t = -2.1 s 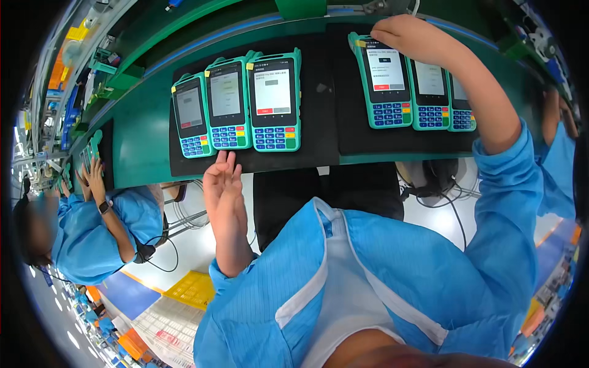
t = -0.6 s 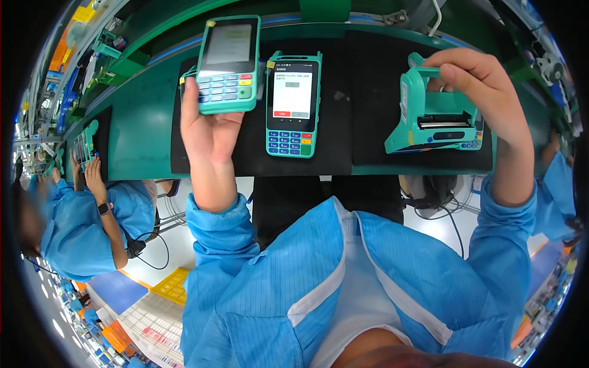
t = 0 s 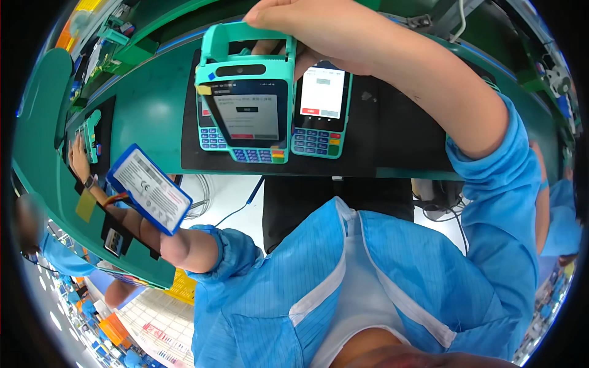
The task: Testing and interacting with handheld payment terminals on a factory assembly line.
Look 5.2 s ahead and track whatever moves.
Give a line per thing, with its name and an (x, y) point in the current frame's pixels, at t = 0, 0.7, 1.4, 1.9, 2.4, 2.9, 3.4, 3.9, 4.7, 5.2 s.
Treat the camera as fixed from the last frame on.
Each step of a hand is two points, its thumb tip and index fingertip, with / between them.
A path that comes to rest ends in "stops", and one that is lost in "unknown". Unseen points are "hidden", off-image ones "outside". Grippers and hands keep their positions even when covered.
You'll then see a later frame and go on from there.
green payment terminal: (69, 184) (373, 124) hidden hidden hidden hidden hidden hidden hidden hidden
green payment terminal: (248, 101) (266, 105) (266, 105) (266, 105) (237, 105) (272, 112) (278, 108) (264, 108) (262, 115) (283, 107)
green payment terminal: (321, 109) (321, 109) (321, 109) (321, 109) (310, 106) (353, 98) (336, 110) (319, 106) (321, 114) (346, 107)
green payment terminal: (208, 124) (208, 124) (208, 124) (208, 124) (198, 115) (199, 116) (200, 112) (204, 115) (208, 114) (214, 111)
black mat: (281, 115) (281, 115) (281, 115) (281, 115) (268, 111) (264, 110) (265, 114) (265, 112) (273, 111) (302, 104)
black mat: hidden hidden hidden (119, 160) (119, 160) (119, 160) (119, 160) (119, 160) (123, 149) (109, 145)
green payment terminal: hidden hidden hidden hidden (101, 154) (101, 154) (101, 154) (101, 154) (100, 154) (91, 161)
green payment terminal: hidden hidden hidden hidden (115, 144) (115, 144) (115, 144) (115, 144) (115, 142) (102, 149)
green payment terminal: hidden hidden hidden hidden (135, 132) (135, 132) (135, 132) (135, 132) (138, 127) (116, 130)
left hand: (116, 305)/(92, 193) (273, 262)/(319, 140) (407, 199)/(417, 166) (167, 157)/(165, 139) (245, 158)/(220, 126) (295, 169)/(316, 142) (271, 172)/(257, 138) (186, 181)/(171, 173) (164, 176)/(162, 156) (146, 147)/(141, 138)
right hand: (246, 19)/(246, 41) outside (537, 43)/(510, 33) (397, 56)/(386, 46) (342, 49)/(328, 42) (388, 85)/(379, 61) (360, 80)/(355, 59) (367, 65)/(351, 28) (362, 102)/(369, 106) (387, 97)/(398, 106)

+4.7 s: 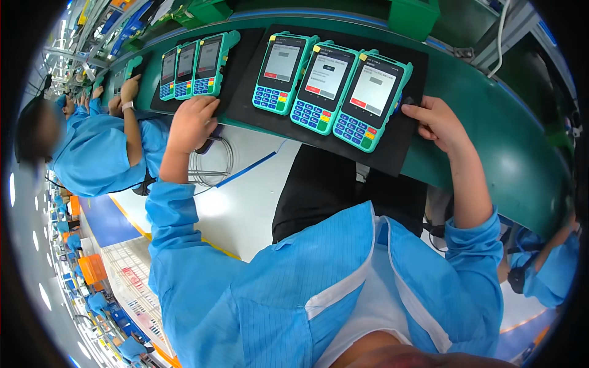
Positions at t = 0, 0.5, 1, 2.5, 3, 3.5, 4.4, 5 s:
green payment terminal: (324, 87) (338, 87) (334, 83) stops
green payment terminal: (371, 101) (383, 101) (378, 101) stops
black mat: (327, 94) (340, 93) (326, 95) stops
black mat: (198, 74) (170, 75) (193, 74) (214, 80) stops
green payment terminal: (168, 74) (147, 84) (162, 75) (177, 73) stops
green payment terminal: (186, 70) (161, 78) (183, 73) (196, 72) stops
green payment terminal: (211, 65) (179, 67) (216, 68) (223, 69) stops
left hand: (213, 119)/(219, 100) (200, 92)/(199, 82) (233, 109)/(234, 105) (191, 94)/(186, 80) (196, 92)/(193, 78) (197, 91)/(192, 78) (213, 85)/(209, 70) (223, 77)/(218, 61)
right hand: (404, 104)/(409, 110) (425, 107)/(433, 118) (436, 58)/(441, 60) (443, 45)/(450, 49) stops

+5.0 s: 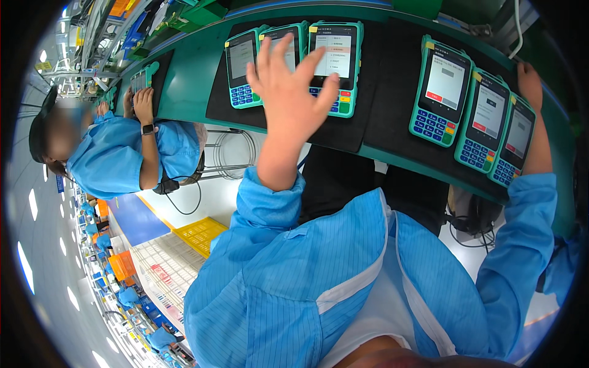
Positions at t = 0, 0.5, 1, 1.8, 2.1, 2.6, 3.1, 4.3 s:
left hand: (333, 78)/(324, 54) (395, 102)/(394, 71) (428, 127)/(432, 104) (466, 155)/(476, 133) (481, 165)/(495, 145) (491, 171)/(506, 152) (492, 170)/(504, 154) (478, 138)/(487, 111)

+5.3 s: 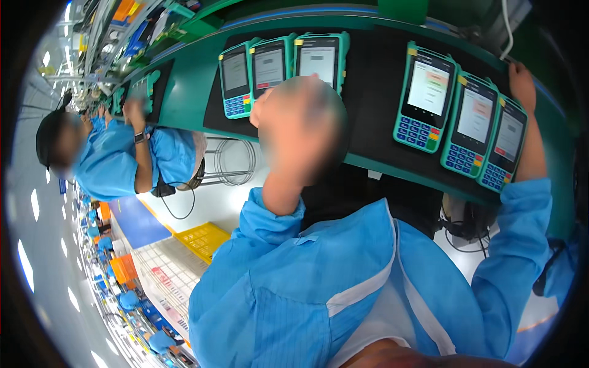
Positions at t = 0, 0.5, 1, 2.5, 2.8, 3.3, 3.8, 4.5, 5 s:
left hand: (325, 108)/(315, 80) (268, 98)/(258, 83) (272, 97)/(266, 80) (284, 79)/(282, 62) (323, 100)/(324, 80) (443, 122)/(447, 102) (492, 179)/(506, 162) (455, 154)/(469, 135) (459, 155)/(470, 137)

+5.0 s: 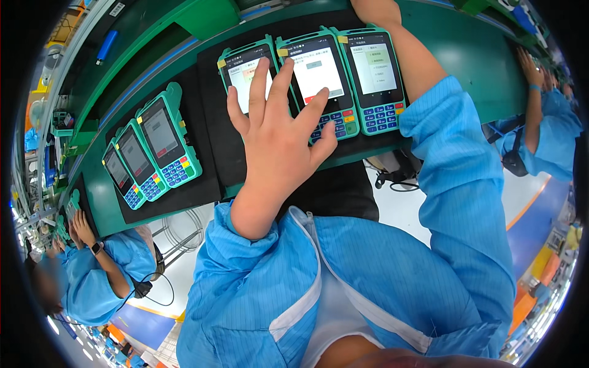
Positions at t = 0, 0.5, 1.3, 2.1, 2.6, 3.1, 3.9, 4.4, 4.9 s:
green payment terminal: (121, 177) (121, 177) (121, 177) (124, 173) (125, 164) (122, 169) stops
left hand: (326, 125)/(325, 101) (215, 172)/(204, 144) (144, 194)/(128, 185) (161, 194)/(118, 176) (153, 193)/(110, 161) (210, 184)/(143, 135) (329, 136)/(328, 100) (260, 140)/(251, 108) (170, 178)/(154, 162)

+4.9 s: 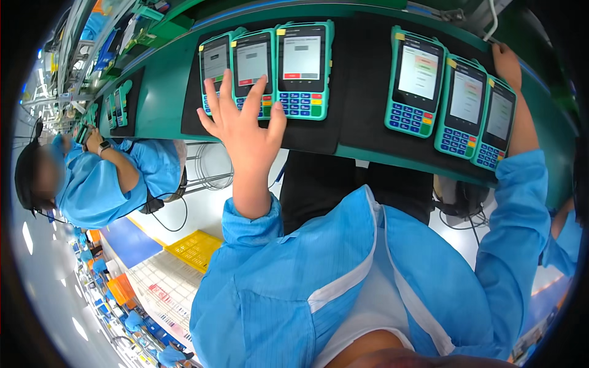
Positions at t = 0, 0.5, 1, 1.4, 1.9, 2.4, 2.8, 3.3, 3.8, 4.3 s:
left hand: (278, 105)/(269, 80) (238, 95)/(223, 77) (369, 114)/(367, 71) (427, 101)/(424, 64) (467, 126)/(465, 86) (436, 118)/(433, 82) (280, 98)/(281, 84) (237, 108)/(234, 91) (241, 107)/(234, 90) (225, 90)/(219, 73)

